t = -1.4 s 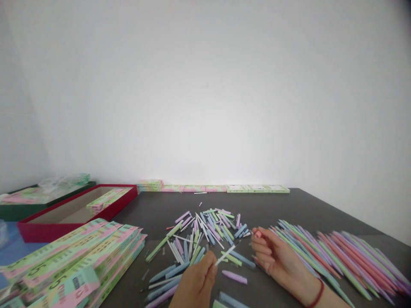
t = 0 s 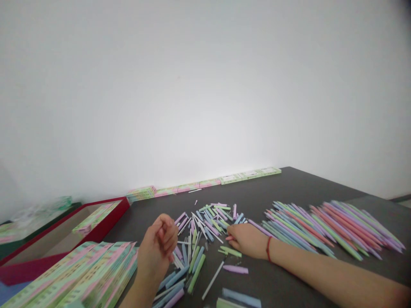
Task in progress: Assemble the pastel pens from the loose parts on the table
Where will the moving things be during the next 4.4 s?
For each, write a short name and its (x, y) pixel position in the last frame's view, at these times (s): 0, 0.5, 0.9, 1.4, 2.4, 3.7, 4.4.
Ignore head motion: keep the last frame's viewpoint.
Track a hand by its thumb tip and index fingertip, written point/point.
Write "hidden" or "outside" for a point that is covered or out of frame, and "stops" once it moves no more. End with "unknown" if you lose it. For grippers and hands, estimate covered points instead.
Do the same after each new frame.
white pen refill: hidden hidden (217, 246) (206, 253) (213, 257) (216, 260) (213, 256)
left hand: (167, 221)/(169, 230) (169, 224)/(171, 234) (216, 254)/(217, 253) (212, 245)/(214, 255) (218, 251)/(220, 260) (221, 253)/(220, 269) (219, 251)/(217, 263)
right hand: (230, 239)/(233, 241) (191, 242)/(192, 241) (227, 238)/(229, 240) (237, 260)/(233, 258) (225, 221)/(228, 227) (216, 235)/(219, 238) (246, 246)/(242, 242)

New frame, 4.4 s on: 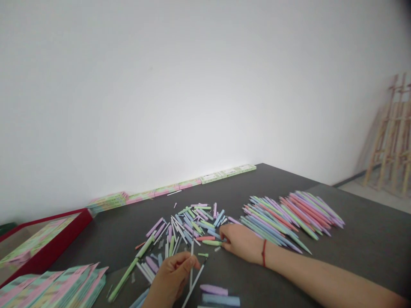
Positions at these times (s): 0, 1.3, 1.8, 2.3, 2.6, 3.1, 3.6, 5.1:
pink pen tip section: (205, 239) (199, 227) (199, 245) (206, 228) (201, 237) (200, 241) (202, 244) (215, 260)
pink pen barrel: hidden hidden hidden (166, 283) (172, 285) (175, 289) (185, 266) (176, 278)
white pen refill: (191, 264) (195, 263) (187, 284) (190, 245) (188, 263) (188, 264) (192, 260) (188, 271)
left hand: (197, 256)/(196, 270) (200, 261)/(201, 276) (201, 265)/(197, 280) (173, 238)/(186, 255) (179, 241)/(196, 263) (185, 247)/(187, 293) (192, 265)/(196, 263) (192, 271)/(186, 240)
right hand: (225, 245)/(222, 242) (198, 235)/(198, 237) (192, 262)/(191, 260) (200, 236)/(196, 239) (193, 247)/(191, 249) (191, 253)/(189, 254) (193, 255)/(191, 257) (202, 261)/(201, 284)

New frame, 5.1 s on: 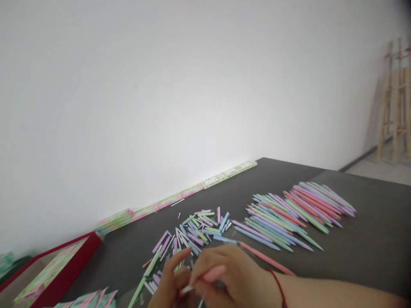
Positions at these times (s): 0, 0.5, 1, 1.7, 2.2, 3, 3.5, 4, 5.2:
pink pen tip section: (214, 274) (226, 241) (233, 264) (231, 250) (228, 261) (232, 245) (230, 254) (233, 240) (231, 245)
pink pen barrel: (180, 295) hidden hidden (210, 279) (213, 284) (210, 277) (211, 279) (205, 272) (187, 285)
white pen refill: (189, 288) (218, 266) (227, 283) (219, 269) (218, 276) (218, 264) (218, 270) (220, 258) (229, 273)
small pink pen plunger: hidden hidden (207, 266) (201, 277) (196, 288) stops
left hand: (196, 286)/(189, 252) (196, 275)/(202, 262) (198, 292)/(216, 283) (213, 282)/(215, 283) (218, 286)/(221, 291) (213, 279)/(219, 281) (215, 283)/(222, 285) (208, 275)/(212, 277) (189, 299)/(190, 301)
right hand: (197, 279)/(198, 304) (217, 249)/(219, 259) (226, 276)/(231, 284) (222, 262)/(229, 274) (220, 270)/(227, 284) (220, 255)/(222, 265) (220, 264)/(225, 282) (222, 248)/(224, 259) (222, 254)/(227, 265)

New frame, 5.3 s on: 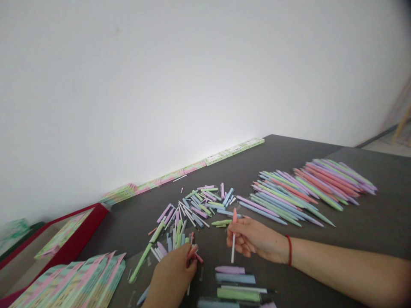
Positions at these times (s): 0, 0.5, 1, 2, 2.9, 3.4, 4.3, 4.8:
pink pen tip section: (234, 218) (228, 224) (208, 229) (209, 223) (204, 215) (218, 208) (214, 217) (217, 186)
pink pen barrel: (191, 252) (197, 265) (184, 250) (187, 243) (183, 231) (188, 230) (211, 242) (210, 243)
white pen refill: (233, 247) (238, 253) (228, 256) hidden hidden hidden hidden (225, 227)
left hand: (192, 259)/(194, 264) (193, 271)/(195, 276) (192, 254)/(188, 258) (191, 241)/(190, 247) (192, 229)/(192, 240) (174, 224)/(183, 218) (214, 247)/(216, 244) (217, 256)/(218, 254)
right hand: (226, 226)/(229, 237) (225, 238)/(226, 242) (208, 240)/(212, 251) (210, 230)/(213, 236) (201, 226)/(203, 230) (210, 217)/(210, 225) (210, 226)/(207, 231) (213, 191)/(211, 203)

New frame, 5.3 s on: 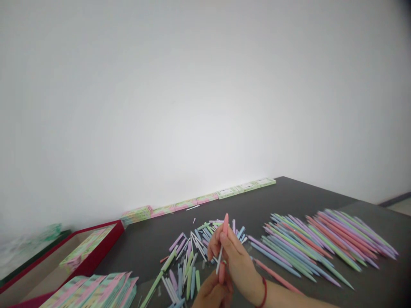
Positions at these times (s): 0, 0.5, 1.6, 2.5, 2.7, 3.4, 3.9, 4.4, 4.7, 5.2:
pink pen tip section: (225, 226) (232, 238) (234, 266) outside outside outside outside outside outside outside
pink pen barrel: (222, 274) (216, 271) (220, 283) outside outside outside outside outside (217, 294) outside
left hand: (229, 285)/(228, 288) (224, 275)/(223, 287) (227, 280)/(232, 282) outside outside outside outside outside/(228, 293) (187, 269)/(205, 271) (194, 283)/outside
right hand: (223, 233)/(216, 246) (225, 241)/(220, 256) (224, 272)/(212, 269) outside outside outside outside outside outside outside

